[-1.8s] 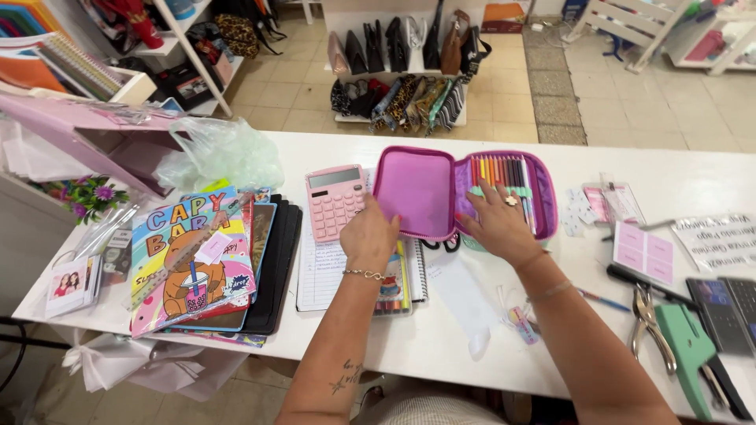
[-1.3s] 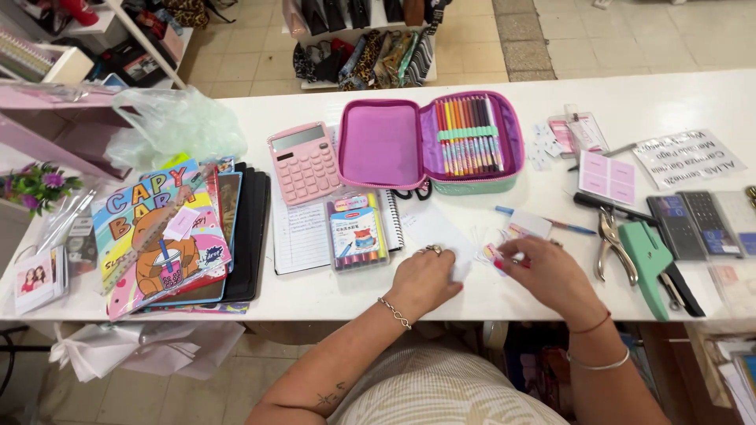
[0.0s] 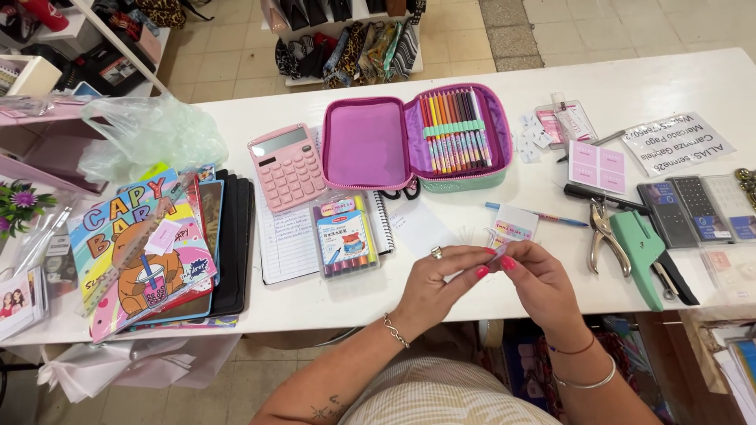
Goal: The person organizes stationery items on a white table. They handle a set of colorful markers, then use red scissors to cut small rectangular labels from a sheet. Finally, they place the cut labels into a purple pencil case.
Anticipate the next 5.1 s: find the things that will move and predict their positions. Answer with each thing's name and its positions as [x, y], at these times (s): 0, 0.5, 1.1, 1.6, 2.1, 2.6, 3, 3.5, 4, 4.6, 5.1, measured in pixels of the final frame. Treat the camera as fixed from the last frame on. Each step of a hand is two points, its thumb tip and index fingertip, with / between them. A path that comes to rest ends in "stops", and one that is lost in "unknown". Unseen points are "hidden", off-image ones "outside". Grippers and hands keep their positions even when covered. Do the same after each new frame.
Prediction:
pastel name label sticker: [497, 255] [489, 265] [490, 262] [491, 262] [491, 264] [493, 266] [493, 266] [493, 263] [461, 260] [417, 258] [390, 215]
left hand: [486, 271]/[491, 255] [483, 278]/[492, 259] [480, 272]/[488, 259] [482, 274]/[487, 262] [482, 278]/[488, 268] [483, 277]/[489, 270] [481, 277]/[487, 270] [484, 276]/[489, 267] [464, 265]/[465, 260] [427, 277]/[429, 285] [362, 215]/[361, 198]
right hand: [507, 258]/[499, 255] [499, 260]/[492, 263] [498, 264]/[491, 256] [498, 266]/[492, 259] [496, 266]/[489, 262] [496, 270]/[490, 264] [496, 268]/[489, 263] [502, 270]/[495, 264] [492, 277]/[491, 274] [444, 263]/[436, 260] [406, 222]/[406, 216]

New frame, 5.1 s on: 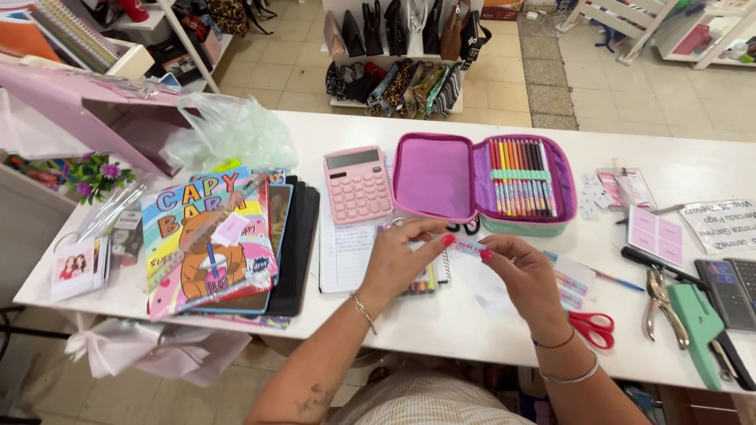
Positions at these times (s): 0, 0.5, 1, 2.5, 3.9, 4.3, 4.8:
pastel name label sticker: [467, 246] [443, 143] [441, 159] stops
left hand: [451, 241]/[449, 225] [431, 142]/[435, 136] [432, 154]/[428, 152] [422, 149]/[424, 146] [425, 166]/[432, 157] [422, 173]/[425, 156] [426, 173]/[429, 155]
right hand: [482, 254]/[481, 249] [459, 144]/[464, 148] [456, 162]/[460, 163] [453, 163]/[457, 166] [457, 156]/[455, 141] [424, 171]/[449, 160] [412, 162]/[432, 153]

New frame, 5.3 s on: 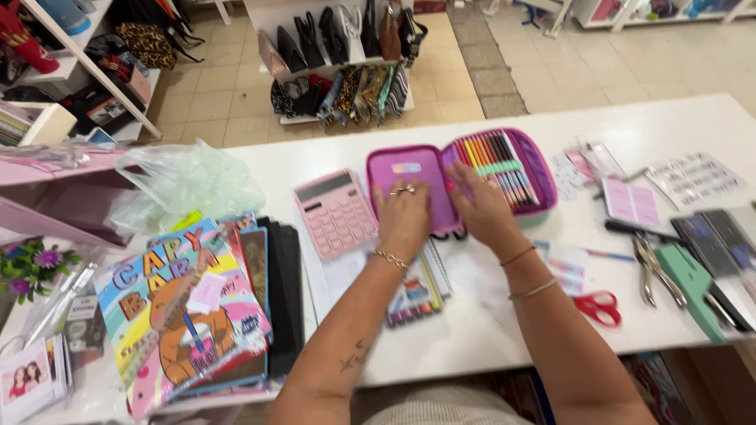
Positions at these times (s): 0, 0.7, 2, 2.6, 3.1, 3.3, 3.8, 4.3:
red-handled scissors: [588, 305] [588, 305] [622, 388] [610, 297] stops
roll of clear tape: hidden [545, 380] [568, 405] [578, 418] [572, 406] [552, 405] [526, 369] hidden
strip of clear tape: hidden hidden hidden hidden hidden [541, 368] [587, 314] [628, 319]
left hand: [425, 198]/[429, 186] [580, 395]/[542, 377] [561, 381]/[557, 375] [577, 401]/[572, 385] [590, 423]/[545, 378] [553, 397]/[524, 380] [575, 389]/[550, 372] [588, 361]/[590, 367]
right hand: [451, 190]/[453, 166] [592, 332]/[596, 303] [635, 392]/[627, 378] [624, 311]/[625, 305] [564, 384]/[569, 386] [549, 359]/[551, 355] [579, 318]/[599, 306] [626, 311]/[624, 308]

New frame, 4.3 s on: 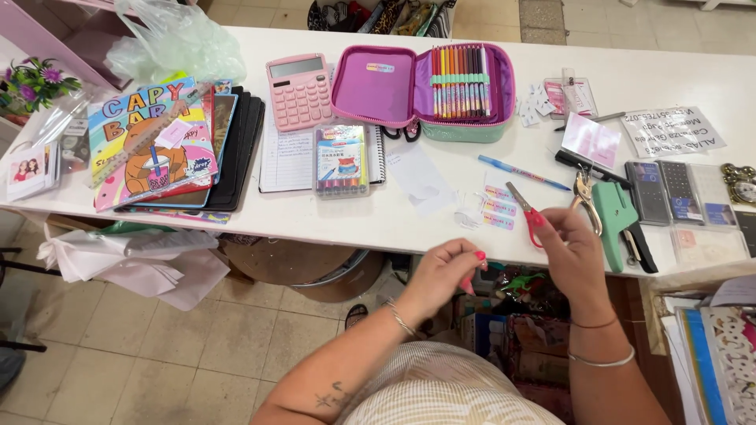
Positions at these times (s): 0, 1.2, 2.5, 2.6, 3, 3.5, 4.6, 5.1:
strip of clear tape: [532, 227] [367, 134] [357, 111] [358, 108] [381, 62] [391, 67] [390, 52] [424, 101]
left hand: [481, 253]/[484, 260] [352, 132]/[359, 137] [354, 110]/[360, 118] [352, 108]/[357, 114] [366, 65]/[366, 76] [379, 68]/[380, 75] [372, 44]/[372, 61] [417, 87]/[440, 90]
right hand: [530, 217]/[533, 218] [379, 143]/[384, 134] [357, 114]/[361, 98] [356, 111]/[363, 99] [388, 70]/[395, 62] [398, 68]/[403, 66] [401, 56]/[409, 44] [426, 108]/[438, 92]

